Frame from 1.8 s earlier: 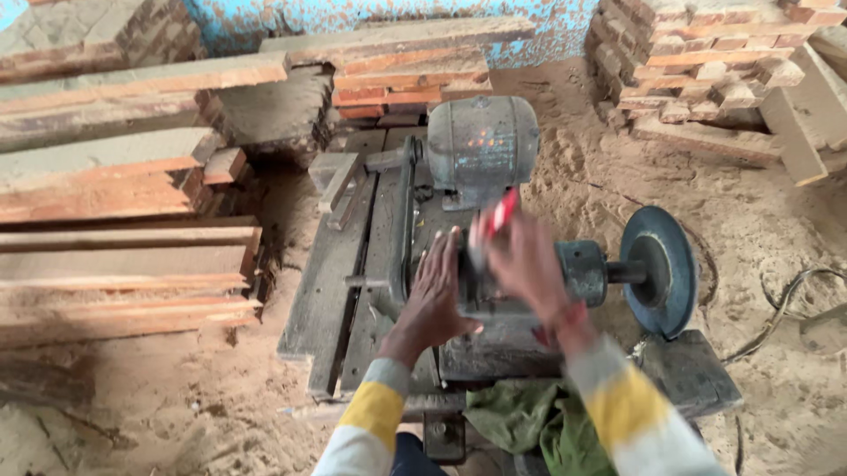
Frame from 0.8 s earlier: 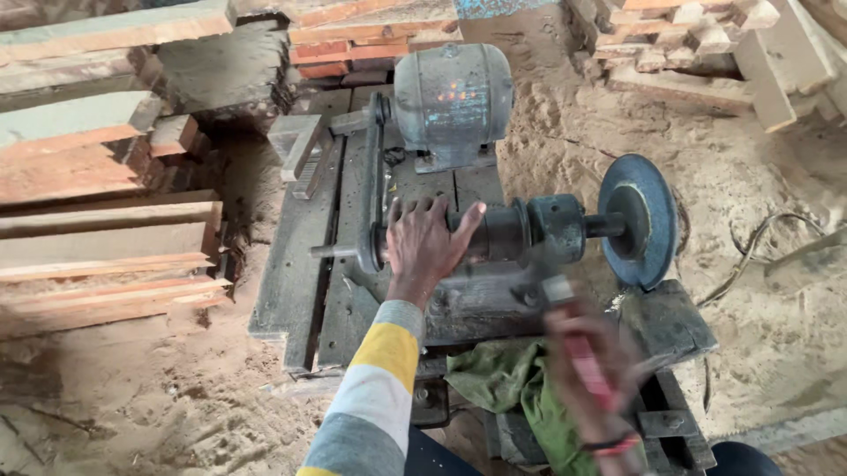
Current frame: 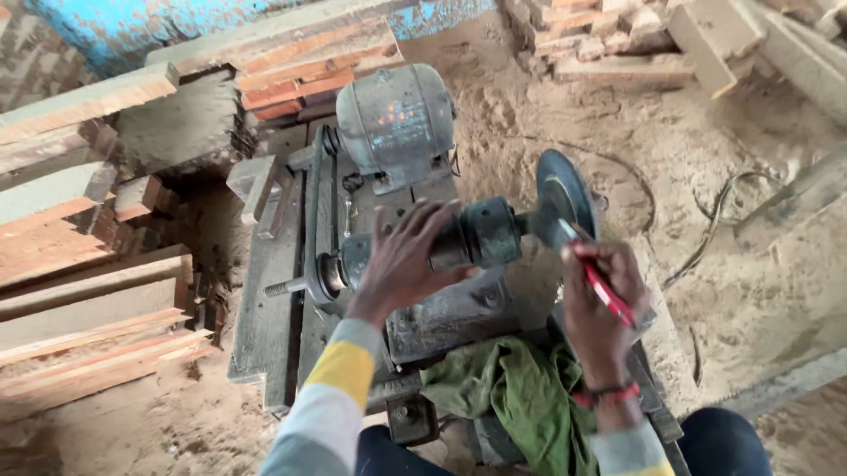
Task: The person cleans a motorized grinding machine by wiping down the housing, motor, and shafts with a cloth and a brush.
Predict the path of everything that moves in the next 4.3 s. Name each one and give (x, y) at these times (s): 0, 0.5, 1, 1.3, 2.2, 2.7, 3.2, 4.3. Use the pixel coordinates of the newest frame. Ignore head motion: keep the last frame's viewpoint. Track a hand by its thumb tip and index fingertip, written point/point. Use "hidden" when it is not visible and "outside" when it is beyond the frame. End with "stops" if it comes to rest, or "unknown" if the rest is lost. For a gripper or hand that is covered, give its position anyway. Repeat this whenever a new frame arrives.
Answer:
red-handled paintbrush: (592, 274) (514, 338) (460, 343) (451, 343) (454, 333) (580, 307) (542, 333) (416, 361)
green cloth: (513, 394) (513, 394) (513, 394) (513, 394) (513, 394) (513, 394) (356, 467) (324, 464)
left hand: (472, 270)/(449, 197) (488, 253)/(466, 199) (408, 237)/(385, 224) (412, 236)/(384, 224) (389, 226)/(380, 230) (548, 397)/(484, 330) outside outside/(315, 451)
right hand: (561, 261)/(565, 263) (500, 321)/(503, 313) (479, 340)/(471, 323) (455, 335)/(446, 318) (431, 328)/(422, 318) (559, 304)/(564, 294) (531, 331)/(525, 324) (416, 358)/(408, 347)

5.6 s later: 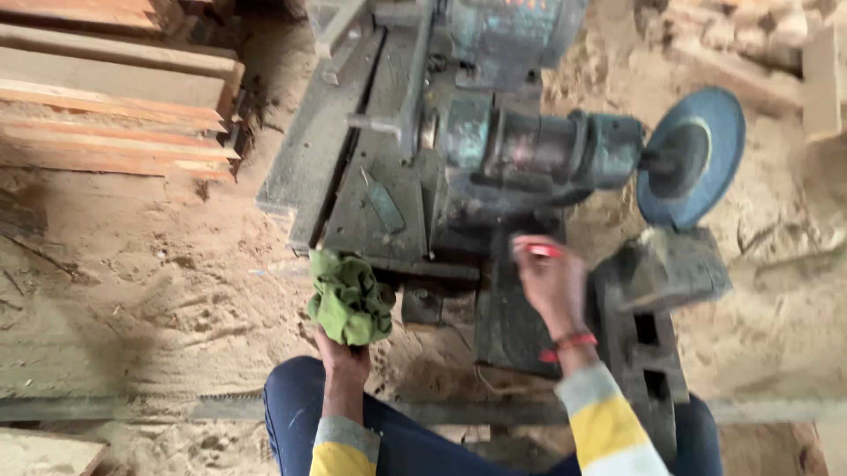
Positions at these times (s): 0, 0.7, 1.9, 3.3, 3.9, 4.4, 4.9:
red-handled paintbrush: (535, 250) (523, 239) (572, 237) (560, 251) (600, 267) (598, 261) (574, 317)
green cloth: (349, 299) (347, 298) (356, 298) (366, 290) (366, 293) (366, 293) (372, 287)
left hand: (319, 306)/(336, 289) (323, 305)/(338, 285) (341, 302)/(346, 285) (347, 295)/(360, 281) (350, 300)/(354, 284) (349, 298)/(359, 284) (357, 294)/(363, 280)
right hand: (536, 249)/(534, 245) (515, 246)/(513, 245) (555, 251)/(553, 251) (552, 258)/(545, 261) (603, 278)/(595, 271) (595, 268)/(596, 278) (584, 328)/(596, 336)

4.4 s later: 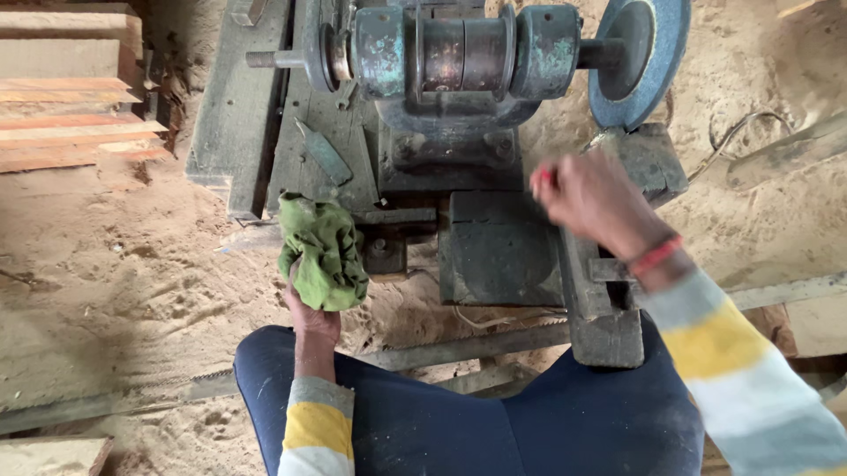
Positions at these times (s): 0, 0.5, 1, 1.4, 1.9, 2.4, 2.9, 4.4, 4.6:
red-handled paintbrush: (545, 178) (528, 241) (509, 217) (527, 211) (489, 177) (436, 195) (439, 221) (496, 283) (679, 203)
green cloth: (322, 253) (327, 245) (342, 235) (348, 238) (328, 242) (310, 247) (311, 250) (323, 245) (396, 247)
left hand: (298, 260)/(309, 245) (305, 255)/(312, 239) (315, 248)/(326, 235) (326, 245)/(335, 228) (293, 252)/(311, 236) (274, 261)/(290, 237) (278, 261)/(296, 238) (287, 251)/(308, 228) (375, 253)/(377, 235)
right hand: (542, 186)/(545, 197) (539, 250)/(551, 257) (526, 234)/(530, 235) (539, 225)/(551, 228) (482, 177)/(481, 187) (424, 208)/(447, 217) (428, 222)/(438, 222) (479, 286)/(475, 282) (675, 201)/(669, 199)

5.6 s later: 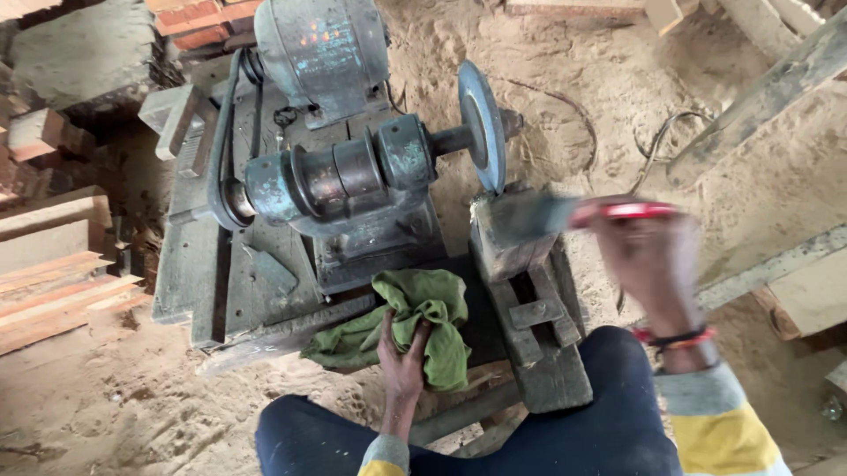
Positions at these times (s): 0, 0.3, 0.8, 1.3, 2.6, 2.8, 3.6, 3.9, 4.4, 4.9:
red-handled paintbrush: (592, 213) (559, 308) (537, 286) (566, 297) (613, 276) (598, 324) (610, 358) (679, 318) (588, 231) (597, 199)
green cloth: (408, 321) (408, 320) (407, 322) (407, 320) (422, 317) (420, 317) (417, 319) (419, 312) (455, 297) (472, 269)
left hand: (427, 325)/(397, 303) (428, 319)/(406, 302) (425, 322)/(406, 308) (423, 321)/(400, 304) (453, 305)/(424, 295) (451, 305)/(422, 295) (445, 313)/(429, 297) (447, 311)/(425, 295) (496, 293)/(463, 263) (516, 253)/(464, 228)
right hand: (593, 213)/(587, 210) (574, 312)/(559, 300) (532, 286)/(528, 283) (573, 287)/(573, 292) (595, 279)/(599, 272) (601, 314)/(593, 307) (585, 356)/(582, 341) (644, 316)/(641, 312) (579, 227)/(575, 224) (583, 209)/(580, 216)

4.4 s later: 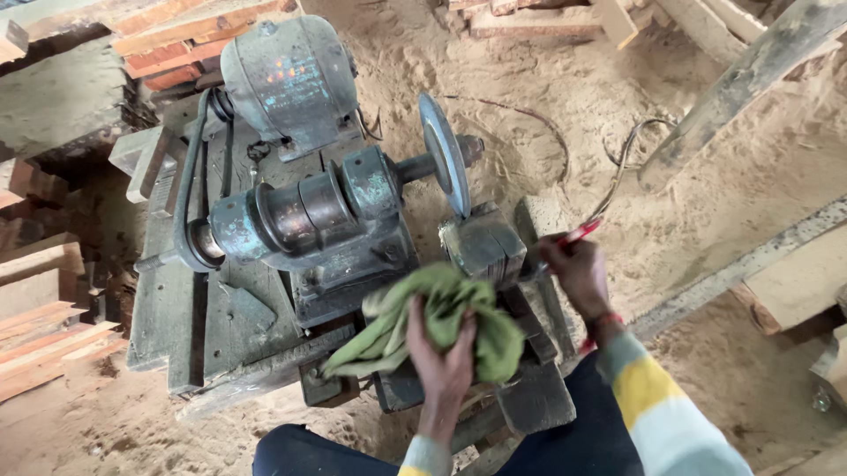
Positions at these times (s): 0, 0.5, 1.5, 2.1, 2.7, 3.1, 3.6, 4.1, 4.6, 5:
red-handled paintbrush: (559, 246) (565, 213) (486, 199) (377, 287) (405, 178) (406, 117) (389, 104) (355, 134) (366, 101) (369, 114)
green cloth: (434, 321) (449, 293) (429, 327) (432, 334) (434, 319) (437, 330) stops
left hand: (470, 316)/(437, 288) (487, 274)/(435, 253) (443, 347)/(399, 315) (444, 349)/(392, 317) (448, 343)/(394, 313) (422, 296)/(368, 245) (386, 227)/(353, 157) (389, 228)/(342, 154) (389, 227)/(338, 153) (387, 225)/(339, 164)
right hand: (549, 242)/(546, 240) (552, 224)/(550, 231) (466, 198)/(467, 199) (385, 280)/(383, 273) (395, 189)/(398, 182) (398, 112)/(402, 123) (377, 112)/(391, 124) (357, 129)/(361, 134) (360, 120)/(356, 117) (359, 124)/(359, 121)

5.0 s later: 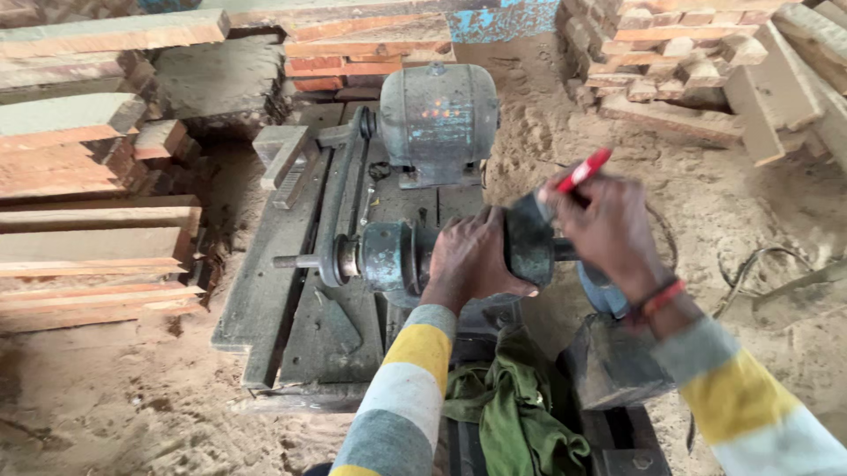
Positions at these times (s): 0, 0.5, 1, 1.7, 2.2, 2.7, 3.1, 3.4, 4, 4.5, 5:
red-handled paintbrush: (562, 186) (560, 206) (572, 183) (567, 172) (548, 168) (376, 185) (338, 152) (344, 163) (369, 172) (374, 168) (349, 234)
left hand: (531, 296)/(496, 219) (535, 301)/(516, 226) (532, 300)/(500, 218) (535, 298)/(499, 220) (533, 292)/(492, 195) (397, 200)/(400, 190) (358, 180)/(350, 164) (359, 189)/(355, 177) (373, 196)/(372, 190) (349, 187)/(358, 168) (353, 233)/(354, 230)
right hand: (549, 194)/(547, 189) (541, 208)/(550, 205) (564, 194)/(559, 198) (552, 181)/(555, 179) (535, 179)/(539, 171) (432, 188)/(435, 173) (474, 186)/(492, 203) (472, 187)/(494, 203) (475, 189)/(497, 212) (474, 184)/(497, 203) (473, 182)/(500, 204)

